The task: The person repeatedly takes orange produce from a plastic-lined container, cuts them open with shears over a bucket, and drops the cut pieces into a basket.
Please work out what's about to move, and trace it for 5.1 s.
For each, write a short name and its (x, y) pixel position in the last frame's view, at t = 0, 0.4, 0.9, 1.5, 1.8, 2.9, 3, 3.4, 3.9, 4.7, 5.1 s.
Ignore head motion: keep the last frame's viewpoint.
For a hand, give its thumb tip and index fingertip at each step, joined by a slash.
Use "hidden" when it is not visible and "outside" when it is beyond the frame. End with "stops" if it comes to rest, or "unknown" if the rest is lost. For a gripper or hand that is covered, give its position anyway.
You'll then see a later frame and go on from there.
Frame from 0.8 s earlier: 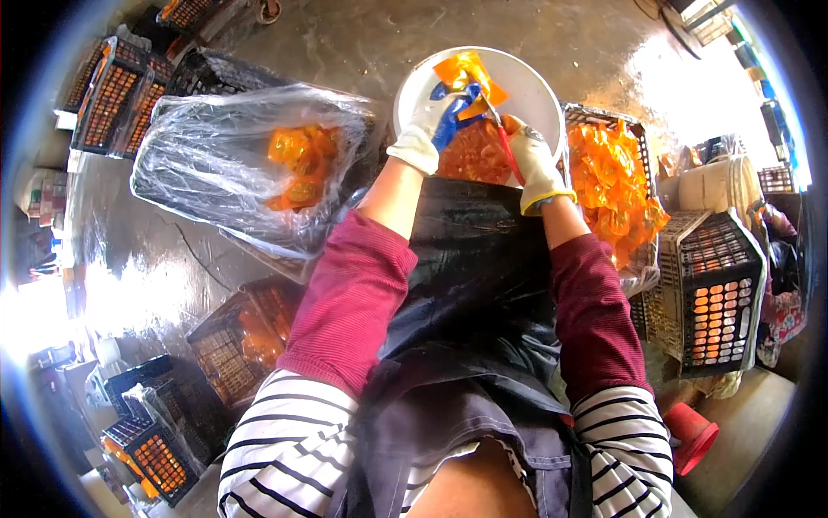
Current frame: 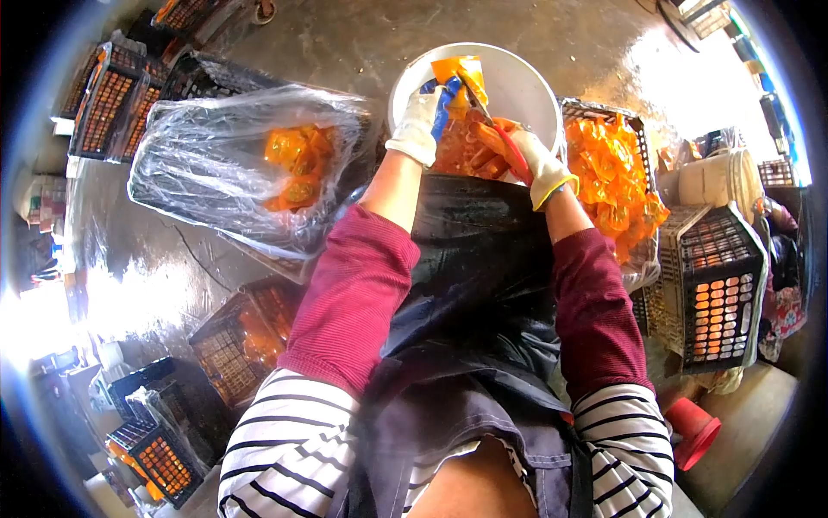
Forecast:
red-handled shears: (498, 129) (505, 129) (513, 126) (524, 115) (536, 123) (531, 132) (532, 134) (512, 139) (481, 147) (478, 141) (478, 138)
orange plastic produce pouch: (459, 78) (469, 72) (491, 68) (516, 60) (535, 55) hidden hidden hidden hidden hidden hidden
orange plastic produce pouch: hidden hidden hidden hidden hidden hidden hidden (293, 147) (428, 82) (438, 86) (459, 93)
left hand: (456, 80)/(452, 85) (459, 84)/(455, 80) (447, 91)/(425, 62) (268, 156)/(269, 147) (254, 164)/(256, 155) (326, 186)/(326, 177) (332, 178)/(329, 173) (276, 137)/(288, 128) (394, 66)/(417, 60) (411, 76)/(421, 78) (435, 94)/(434, 88)
right hand: (480, 130)/(474, 130) (492, 127)/(490, 123) (506, 116)/(501, 108) (519, 104)/(519, 89) (539, 104)/(528, 99) (533, 99)/(507, 98) (531, 98)/(508, 99) (504, 108)/(488, 107) (461, 148)/(456, 142) (460, 141)/(461, 138) (462, 138)/(471, 129)

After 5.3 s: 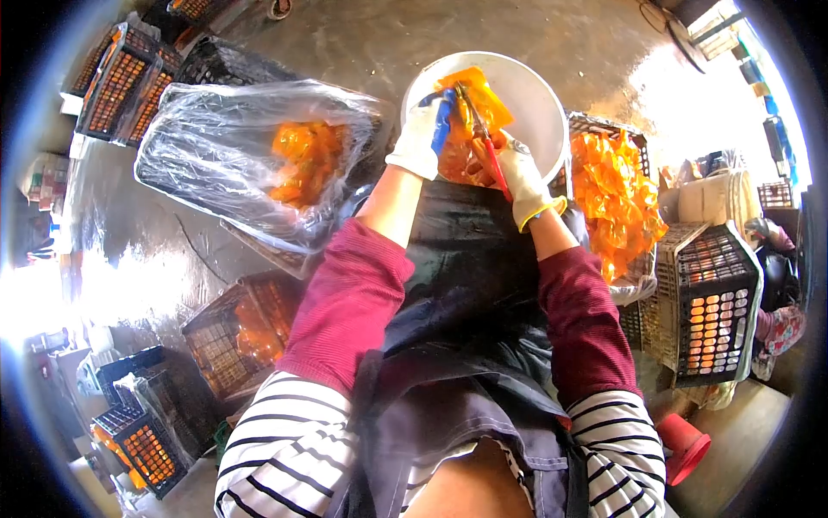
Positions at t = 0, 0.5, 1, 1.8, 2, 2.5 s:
red-handled shears: (488, 142) (492, 146) (496, 142) (570, 144) (554, 132) (528, 123)
left hand: (451, 95)/(455, 100) (463, 99)/(460, 93) (457, 83)/(460, 78) (308, 139)/(306, 138) (308, 152)/(299, 158) (307, 160)/(302, 164)
right hand: (475, 144)/(479, 139) (476, 143)/(482, 134) (489, 143)/(489, 135) (596, 122)/(560, 102) (575, 106)/(540, 90) (546, 97)/(517, 83)

